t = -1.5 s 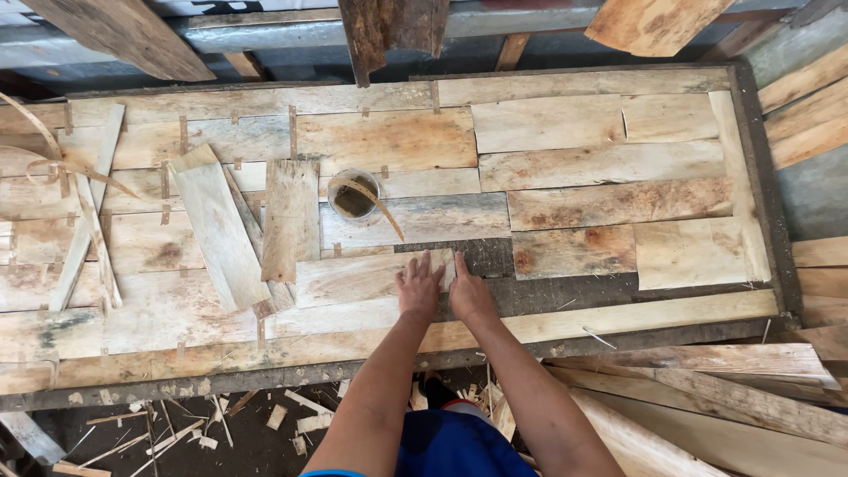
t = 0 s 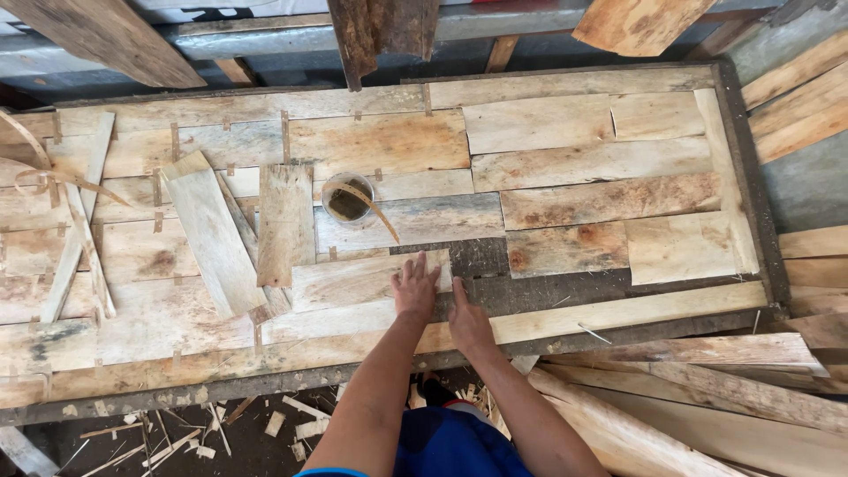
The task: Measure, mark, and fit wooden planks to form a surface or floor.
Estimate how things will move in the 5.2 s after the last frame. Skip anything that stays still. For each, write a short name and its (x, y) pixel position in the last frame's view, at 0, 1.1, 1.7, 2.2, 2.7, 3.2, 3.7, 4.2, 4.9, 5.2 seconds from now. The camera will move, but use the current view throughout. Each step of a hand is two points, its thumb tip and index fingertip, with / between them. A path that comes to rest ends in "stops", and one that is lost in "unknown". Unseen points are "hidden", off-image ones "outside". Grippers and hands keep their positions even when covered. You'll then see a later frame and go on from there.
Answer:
right hand: (451, 308)/(460, 276) (460, 303)/(468, 272) (460, 300)/(468, 269) (454, 275)/(464, 246) (453, 277)/(464, 247) (451, 279)/(461, 247) (450, 280)/(459, 249) (449, 289)/(458, 258) (450, 303)/(460, 270) (451, 306)/(461, 272)

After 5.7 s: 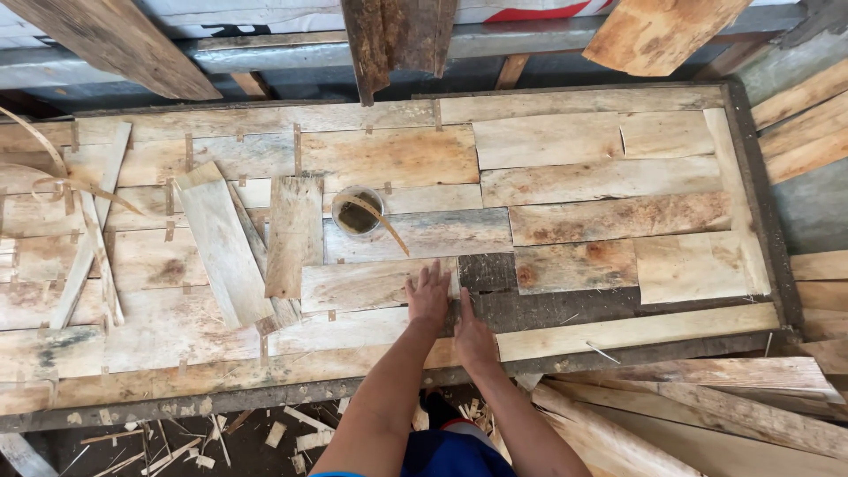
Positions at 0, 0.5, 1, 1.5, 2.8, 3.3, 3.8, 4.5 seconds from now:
red utility knife: hidden hidden hidden hidden (464, 300) (467, 303) (471, 306) (462, 279)
right hand: (457, 322)/(468, 287) (459, 330)/(471, 297) (461, 310)/(471, 278) (459, 315)/(471, 286) (462, 316)/(472, 284) (461, 326)/(470, 291) (469, 322)/(479, 291) (462, 291)/(469, 261)

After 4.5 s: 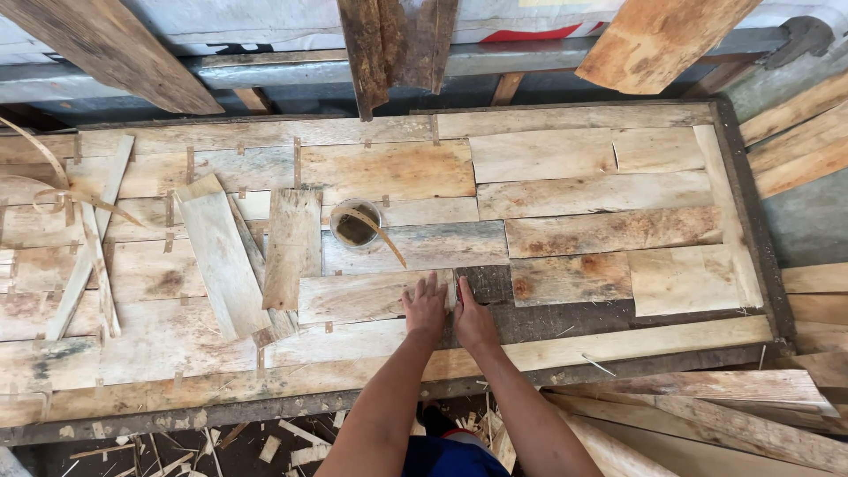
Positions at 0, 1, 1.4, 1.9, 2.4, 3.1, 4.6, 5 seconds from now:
pale wooden veneer plank: (376, 297) (378, 294) (377, 297) (379, 296) (377, 295) (373, 298) (371, 305) (392, 305)
red utility knife: (458, 291) (481, 317) (477, 291) (486, 308) (519, 282) (518, 295) stops
left hand: (444, 311)/(443, 283) (445, 318)/(441, 277) (434, 319)/(432, 271) (439, 317)/(432, 269) (439, 322)/(435, 273) (431, 325)/(428, 272) (417, 331)/(413, 283) (438, 330)/(434, 283)
right hand: (458, 303)/(465, 274) (476, 332)/(492, 300) (477, 306)/(479, 277) (488, 319)/(487, 301) (514, 293)/(524, 282) (454, 292)/(462, 271) (447, 362)/(450, 360) (508, 323)/(518, 310)

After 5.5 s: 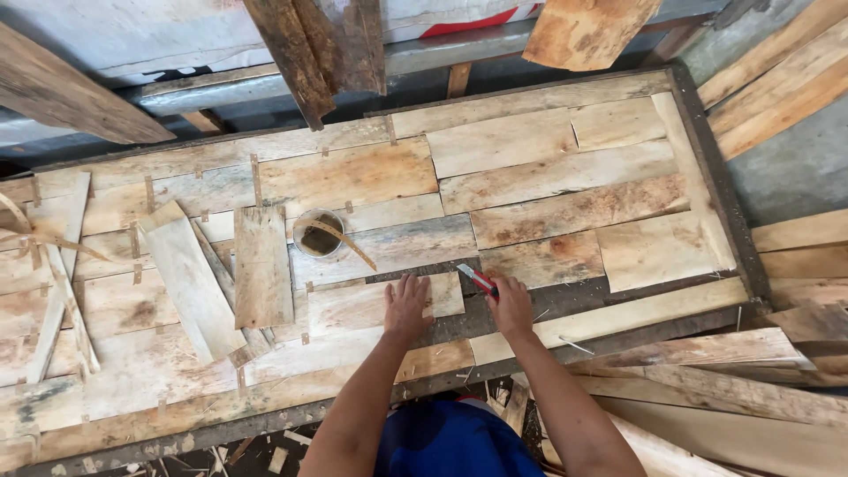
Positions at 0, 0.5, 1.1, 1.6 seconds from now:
pale wooden veneer plank: (386, 302) (392, 302) (405, 296) (409, 294)
red utility knife: (482, 282) (499, 272) stops
left hand: (432, 321)/(425, 277) (439, 319)/(431, 274) (452, 312)/(447, 269) (456, 311)/(455, 268)
right hand: (488, 299)/(492, 279) (496, 283)/(507, 273) stops

